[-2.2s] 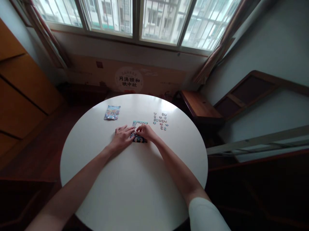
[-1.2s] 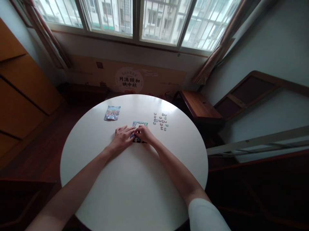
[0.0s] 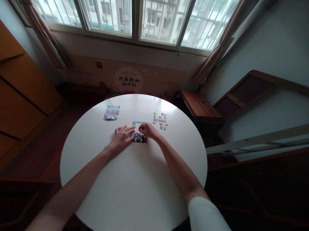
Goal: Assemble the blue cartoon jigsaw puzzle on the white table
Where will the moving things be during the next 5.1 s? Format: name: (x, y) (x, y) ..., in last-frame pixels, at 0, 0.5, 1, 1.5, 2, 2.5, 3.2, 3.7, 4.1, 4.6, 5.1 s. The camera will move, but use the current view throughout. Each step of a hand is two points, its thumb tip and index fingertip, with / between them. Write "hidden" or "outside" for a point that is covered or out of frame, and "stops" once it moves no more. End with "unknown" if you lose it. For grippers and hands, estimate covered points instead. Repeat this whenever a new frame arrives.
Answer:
right hand: (140, 130)/(138, 131) (138, 134)/(134, 135) (137, 134)/(134, 134) (138, 134)/(134, 134) (137, 134)/(134, 134) (146, 132)/(138, 133) (145, 134)/(142, 135) (141, 140)/(144, 142) stops

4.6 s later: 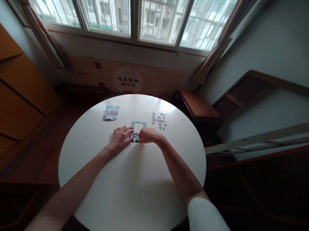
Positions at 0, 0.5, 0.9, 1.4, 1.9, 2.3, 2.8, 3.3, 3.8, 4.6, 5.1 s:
small jigsaw piece: hidden hidden (138, 132) (133, 127) stops
right hand: (137, 142)/(142, 142) (138, 142)/(142, 141) (139, 135)/(138, 135) (133, 127)/(132, 126) (134, 128)/(135, 127) (134, 128)/(135, 128) (136, 128)/(135, 128) (136, 128)/(135, 128) (136, 128)/(135, 128) (135, 124)/(132, 124) (135, 126)/(132, 126)

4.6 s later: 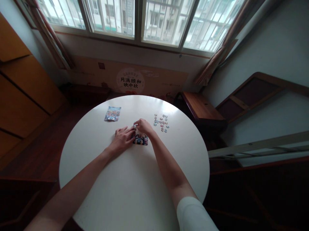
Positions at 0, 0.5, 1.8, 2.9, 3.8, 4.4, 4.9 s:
left hand: (135, 138)/(137, 131) (135, 138)/(137, 131) (135, 138)/(137, 131) (135, 139)/(136, 131) (135, 139)/(136, 131) (130, 132)/(130, 131) (133, 136)/(134, 135)
right hand: (137, 126)/(134, 125) (136, 128)/(133, 127) (136, 128)/(135, 128) (136, 128)/(135, 128) (137, 128)/(134, 129) (139, 121)/(136, 121) (151, 132)/(148, 129)

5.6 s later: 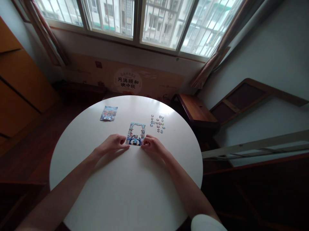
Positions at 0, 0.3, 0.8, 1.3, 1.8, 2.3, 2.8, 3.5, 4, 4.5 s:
left hand: (129, 146)/(120, 145) (128, 144)/(120, 145) (128, 143)/(121, 145) (129, 143)/(129, 135) (130, 143)/(130, 134) (129, 141)/(130, 135) stops
right hand: (143, 146)/(144, 146) (144, 145)/(144, 145) (142, 146)/(141, 135) (142, 146)/(141, 135) (142, 146)/(140, 136) (142, 146)/(140, 137) (142, 146)/(140, 137) (142, 145)/(140, 137) (151, 127)/(151, 123) (151, 121)/(152, 120)

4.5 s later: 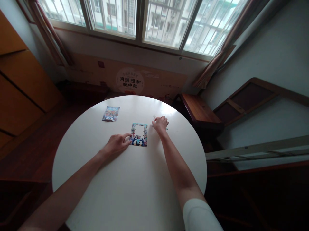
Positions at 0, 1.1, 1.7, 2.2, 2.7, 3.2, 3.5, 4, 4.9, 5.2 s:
small jigsaw piece: (154, 123) (152, 123) (150, 124) (150, 124) (150, 121) (143, 133) (142, 135) (141, 135) (139, 137) (139, 137)
right hand: (154, 121)/(154, 120) (152, 122)/(154, 122) (154, 122)/(152, 119) (151, 124)/(151, 124) (152, 123)/(150, 122) (144, 134)/(142, 134) (143, 136)/(141, 136) (143, 137)/(140, 137) (142, 138)/(138, 137) (141, 139)/(137, 137)

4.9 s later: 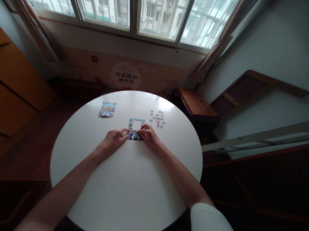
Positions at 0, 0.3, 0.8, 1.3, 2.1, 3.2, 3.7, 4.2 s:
small jigsaw piece: (137, 132) (137, 132) (138, 131) (138, 131) (142, 130) (142, 127) (142, 130) (142, 129)
right hand: (140, 133)/(136, 132) (139, 134)/(135, 132) (140, 133)/(136, 133) (140, 133)/(137, 133) (146, 130)/(141, 133) stops

